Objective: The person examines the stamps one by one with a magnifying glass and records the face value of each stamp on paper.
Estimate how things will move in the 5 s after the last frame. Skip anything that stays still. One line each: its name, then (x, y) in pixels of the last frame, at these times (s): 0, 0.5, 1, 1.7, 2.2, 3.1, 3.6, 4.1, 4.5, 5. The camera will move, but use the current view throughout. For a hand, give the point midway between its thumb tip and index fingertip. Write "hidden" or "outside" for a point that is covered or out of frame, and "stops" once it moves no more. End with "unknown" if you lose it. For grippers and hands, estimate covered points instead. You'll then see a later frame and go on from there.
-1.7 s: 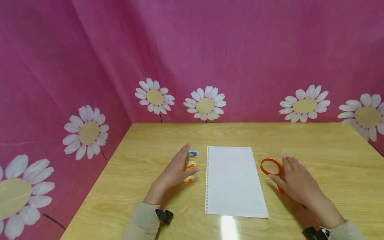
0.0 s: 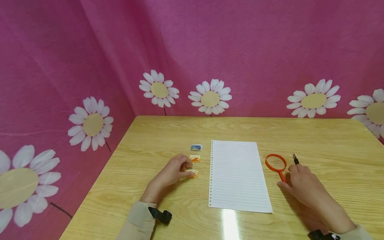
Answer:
orange magnifying glass: (278, 169) (278, 169) (278, 169) (279, 170) (278, 170) (279, 164) (278, 163) (275, 162) (272, 163) (269, 164)

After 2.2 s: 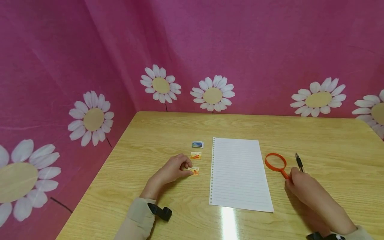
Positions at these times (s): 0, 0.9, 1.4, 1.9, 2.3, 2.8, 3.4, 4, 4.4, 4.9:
orange magnifying glass: (280, 169) (281, 163) (280, 162) (277, 161) (275, 162) (271, 163) (267, 164) (264, 165) (261, 165) (257, 167)
right hand: (288, 177) (289, 171) (289, 169) (286, 169) (283, 169) (280, 170) (277, 171) (273, 171) (271, 172) (267, 173)

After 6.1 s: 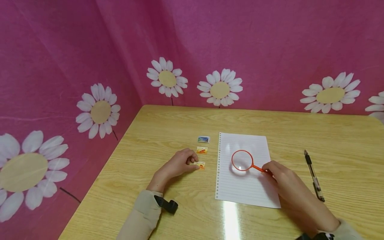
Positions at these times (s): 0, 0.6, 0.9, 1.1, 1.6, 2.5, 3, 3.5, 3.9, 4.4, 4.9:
orange magnifying glass: (251, 165) (243, 166) (239, 166) (237, 167) (231, 168) (223, 169) (218, 169) stops

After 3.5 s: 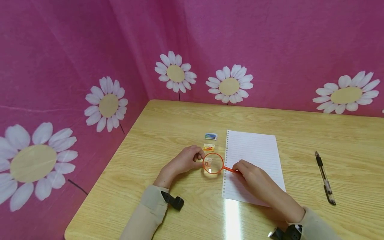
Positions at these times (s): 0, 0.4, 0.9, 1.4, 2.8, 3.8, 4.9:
orange magnifying glass: (223, 167) (223, 167) (223, 167) (224, 167) (239, 166) (254, 167) (271, 168)
right hand: (235, 170) (235, 170) (235, 169) (237, 170) (251, 170) (265, 173) (281, 176)

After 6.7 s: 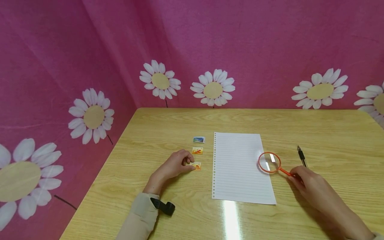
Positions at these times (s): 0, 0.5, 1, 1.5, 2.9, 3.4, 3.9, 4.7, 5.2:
orange magnifying glass: (278, 167) (283, 166) (286, 164) (288, 161) (285, 161) stops
right hand: (288, 174) (293, 173) (294, 170) (293, 170) (291, 170) (288, 174) (286, 174) (290, 164) (293, 160)

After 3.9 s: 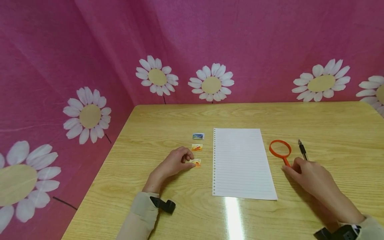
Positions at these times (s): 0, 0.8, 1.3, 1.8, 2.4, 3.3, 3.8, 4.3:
left hand: (196, 161) (199, 160) (202, 164) (207, 168) (214, 176) (217, 181) stops
right hand: (287, 168) (291, 158) (294, 155) (295, 150) (297, 147) (301, 146) (298, 146) (302, 147)

